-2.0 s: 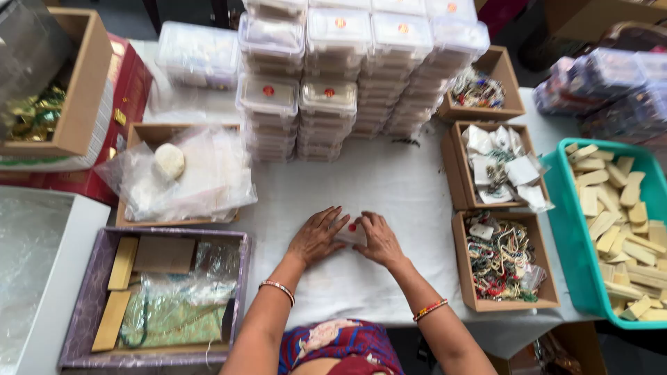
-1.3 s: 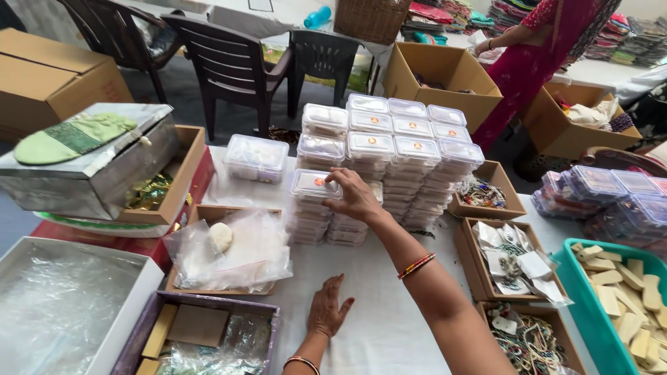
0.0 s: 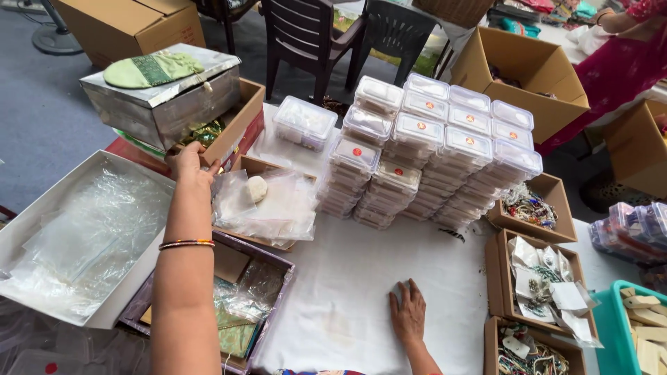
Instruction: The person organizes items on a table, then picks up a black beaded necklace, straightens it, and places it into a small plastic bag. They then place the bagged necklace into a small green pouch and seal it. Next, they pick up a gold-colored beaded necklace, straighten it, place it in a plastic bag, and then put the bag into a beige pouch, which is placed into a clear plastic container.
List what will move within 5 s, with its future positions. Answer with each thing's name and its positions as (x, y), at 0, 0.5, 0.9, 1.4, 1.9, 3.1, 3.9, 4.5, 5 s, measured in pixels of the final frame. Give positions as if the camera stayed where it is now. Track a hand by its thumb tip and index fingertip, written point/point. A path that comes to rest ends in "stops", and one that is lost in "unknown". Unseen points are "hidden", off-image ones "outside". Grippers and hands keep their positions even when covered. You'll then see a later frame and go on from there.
cardboard tray stacked with metal box and green pouch: (177, 109) (179, 111) (179, 115) (67, 175) (52, 220) (104, 230) stops
white plastic basket with green rim: (141, 146) (141, 146) (141, 146) (141, 146) (141, 146) (149, 90) (10, 169) (64, 184) (64, 184)
red hinged box with gold print: (242, 144) (242, 144) (242, 144) (242, 144) (242, 144) (242, 144) (242, 144) (192, 123) (190, 128)
left hand: (202, 146)/(182, 147) (194, 143)/(185, 148) (153, 144)/(143, 140) (59, 236)/(38, 224) (50, 279)/outside (177, 153)/(183, 143) (180, 176)/(170, 164) (245, 155)/(249, 144) (244, 156)/(245, 146)
right hand: (392, 293)/(401, 281) (393, 294)/(403, 282) (392, 294)/(402, 281) (397, 292)/(406, 279) (398, 289)/(407, 277) (392, 292)/(402, 279) (370, 270)/(372, 262) (346, 255)/(346, 250) (347, 267)/(347, 263)

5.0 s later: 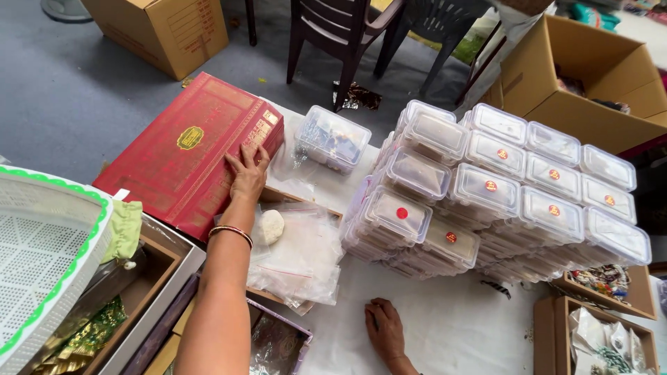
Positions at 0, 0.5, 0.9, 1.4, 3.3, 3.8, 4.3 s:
bunch of gold and beige pouches: hidden hidden hidden (223, 165) (225, 147) (222, 209) (238, 349)
left hand: (258, 171)/(259, 158) (254, 177)/(259, 166) (257, 160)/(255, 152) (187, 130)/(180, 99) (184, 133)/(173, 99) unknown
right hand: (367, 314)/(369, 309) (366, 314)/(367, 307) (367, 314)/(368, 308) (370, 313)/(370, 309) (221, 171)/(209, 155) (226, 259)/(211, 247) (264, 367)/(209, 367)

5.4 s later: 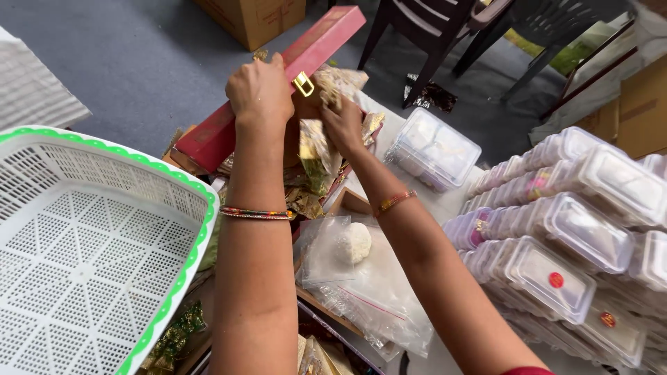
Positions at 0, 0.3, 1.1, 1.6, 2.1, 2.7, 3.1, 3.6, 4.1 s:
red hinged box with gold print: (281, 120) (247, 146) (287, 129) (307, 130) stops
bunch of beige, gold and green pouches: (331, 115) (380, 173) outside (284, 361) (213, 308) (213, 278) stops
left hand: (275, 97)/(272, 60) (267, 86)/(268, 73) (348, 207)/(346, 153) outside (323, 360)/(315, 344) outside outside outside outside
right hand: (322, 107)/(327, 107) (395, 192)/(396, 183) outside/(376, 355) outside outside outside outside outside outside

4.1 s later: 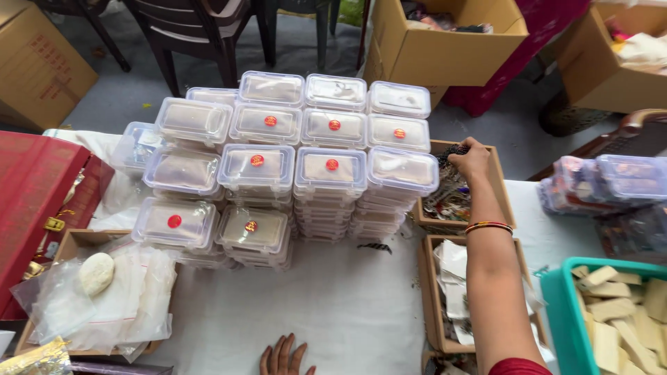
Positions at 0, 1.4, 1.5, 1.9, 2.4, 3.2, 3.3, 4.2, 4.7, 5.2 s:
black beaded necklace: (450, 165) outside outside outside outside outside outside outside (294, 374) (303, 356)
small white earring card: (494, 302) (494, 302) (494, 302) (512, 337) outside stops
left hand: (313, 363)/(301, 342) outside/(305, 349) outside/(307, 359) outside/(287, 370) outside (289, 348)/(290, 334) (253, 334)/(252, 323) (269, 357)/(276, 343) (305, 350)/(305, 324) (288, 343)/(283, 330)
right hand: (451, 157)/(461, 150) (446, 308)/(462, 299) (447, 293)/(466, 288) outside/(529, 374) outside outside (442, 337)/(441, 328) outside/(308, 368) (309, 346)/(311, 335) (340, 318)/(343, 301)

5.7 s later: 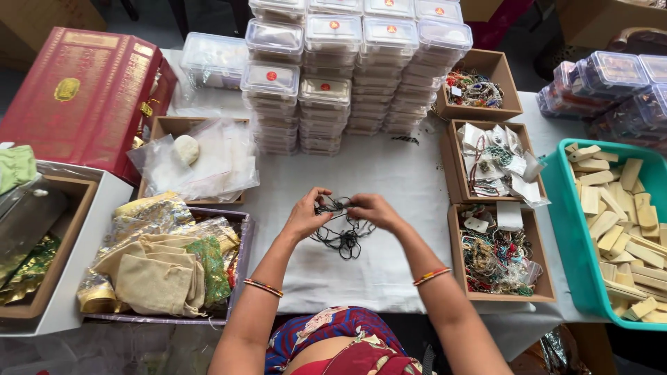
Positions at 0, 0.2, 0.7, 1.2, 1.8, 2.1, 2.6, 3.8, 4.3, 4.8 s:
black beaded necklace: (340, 227) (348, 217) (361, 199) (339, 215) (332, 219) (356, 190) (366, 212) (337, 195) (332, 214) (333, 194)
left hand: (329, 213)/(328, 195) (327, 202)/(330, 196) (329, 193)/(320, 181) (310, 194)/(317, 175) (338, 198)/(340, 197) (283, 168)/(284, 167) (372, 157)/(371, 153) (277, 163)/(277, 161) (265, 179)/(265, 178) (245, 184)/(244, 183)
right hand: (350, 210)/(349, 206) (371, 210)/(369, 202) (419, 184)/(419, 179) (398, 185)/(401, 174) (342, 253)/(336, 242) (427, 217)/(430, 215) (366, 190)/(368, 172) (401, 197)/(398, 193) (417, 210)/(421, 206) (415, 214)/(414, 210)

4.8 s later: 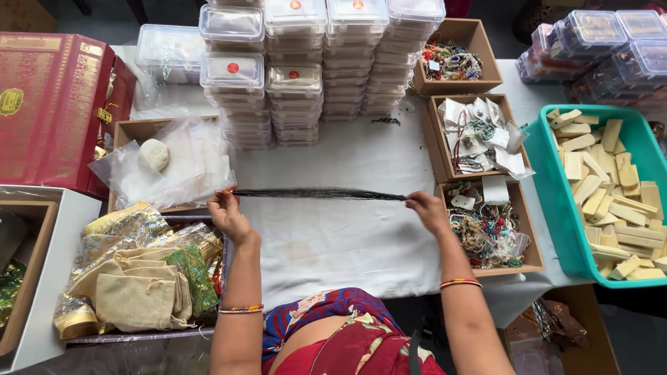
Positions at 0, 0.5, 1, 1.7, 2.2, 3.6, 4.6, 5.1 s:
black beaded necklace: (321, 193) (338, 195) (333, 200) (324, 197) (328, 194) (325, 200) (327, 199) (329, 206)
left hand: (227, 191)/(226, 190) (248, 183)/(244, 178) (256, 197)/(249, 189) (284, 213)/(269, 190) (284, 212)/(269, 188) (286, 210)/(265, 188) (280, 210)/(269, 191) (266, 208)/(267, 199)
right hand: (406, 203)/(406, 200) (427, 197)/(427, 193) (418, 195)/(414, 193) (327, 224)/(327, 196) (294, 222)/(298, 192) (310, 220)/(313, 193) (354, 208)/(362, 186) (399, 207)/(395, 196)

